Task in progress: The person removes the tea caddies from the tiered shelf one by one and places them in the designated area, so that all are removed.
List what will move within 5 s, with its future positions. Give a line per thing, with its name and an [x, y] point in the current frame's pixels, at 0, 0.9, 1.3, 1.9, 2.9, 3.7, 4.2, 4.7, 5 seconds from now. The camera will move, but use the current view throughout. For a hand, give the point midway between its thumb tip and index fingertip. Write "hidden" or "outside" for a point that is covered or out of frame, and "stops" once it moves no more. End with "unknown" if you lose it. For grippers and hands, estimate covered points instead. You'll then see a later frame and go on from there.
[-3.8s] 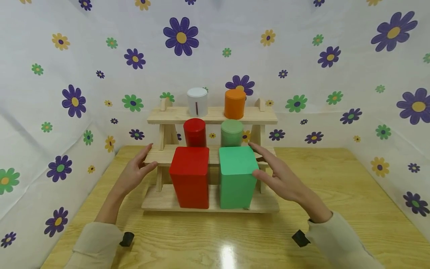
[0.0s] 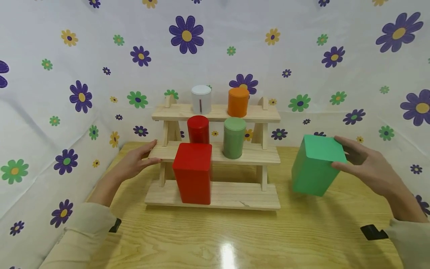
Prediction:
green rectangular tea tin: [317, 165] [307, 155] [304, 152] [302, 151] [297, 149] [293, 148] stops
right hand: [332, 149] [319, 140] [316, 137] [314, 136] [309, 134] [309, 131] [320, 130] [304, 141] [286, 149]

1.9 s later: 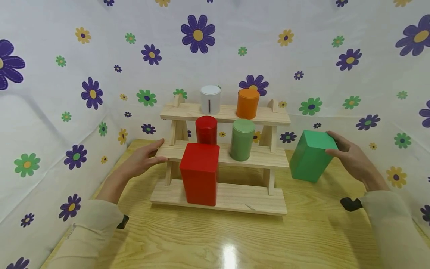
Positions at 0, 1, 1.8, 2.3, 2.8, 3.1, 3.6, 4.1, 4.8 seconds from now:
green rectangular tea tin: [313, 155] [309, 152] [305, 150] stops
right hand: [325, 140] [320, 138] [320, 135] [333, 134] [316, 145] [296, 153] [263, 162] [235, 163] [218, 158]

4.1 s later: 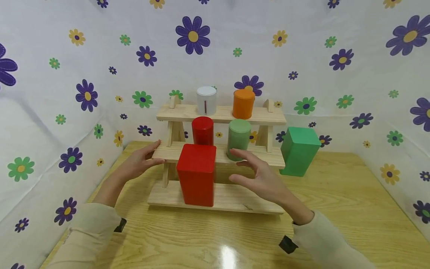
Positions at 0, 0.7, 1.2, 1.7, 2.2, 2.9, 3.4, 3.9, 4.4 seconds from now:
red rectangular tea tin: [197, 175] [197, 175] [197, 175] [197, 175] [200, 177] [220, 185] [255, 186] [290, 182] [318, 180]
right hand: [231, 163] [214, 158] [209, 158] [207, 159] [210, 160] [230, 165] [266, 165] [304, 161] [334, 158]

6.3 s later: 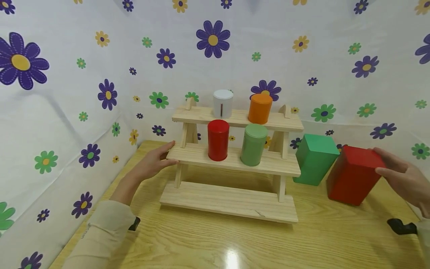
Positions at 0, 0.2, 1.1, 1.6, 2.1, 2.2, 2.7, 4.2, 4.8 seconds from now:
red rectangular tea tin: [354, 175] [353, 171] [351, 165] [353, 164] stops
right hand: [370, 157] [368, 155] [362, 148] unknown

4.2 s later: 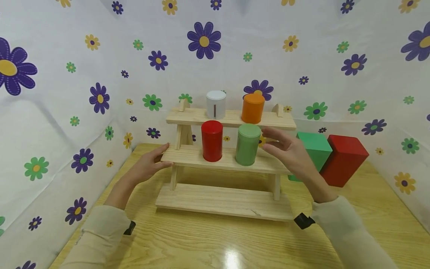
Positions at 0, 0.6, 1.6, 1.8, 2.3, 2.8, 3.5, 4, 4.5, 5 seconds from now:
pale green cylindrical tea tin: [248, 144] [247, 144] [251, 145] [254, 145] [269, 144] [300, 148] [347, 154] [360, 163] [361, 172] [357, 180]
right hand: [263, 137] [252, 134] [250, 133] [254, 133] [269, 132] [301, 135] [349, 142] [362, 150] [363, 160] [356, 167]

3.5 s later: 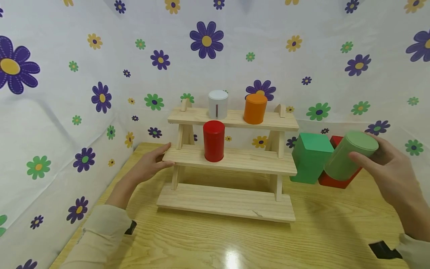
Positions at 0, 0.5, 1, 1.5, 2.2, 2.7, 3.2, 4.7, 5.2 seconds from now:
pale green cylindrical tea tin: [350, 155] [363, 164] [365, 174] [361, 181] [354, 192] stops
right hand: [352, 143] [365, 152] [367, 162] [359, 169] [350, 184] [355, 178] [367, 165] [277, 149] [253, 143]

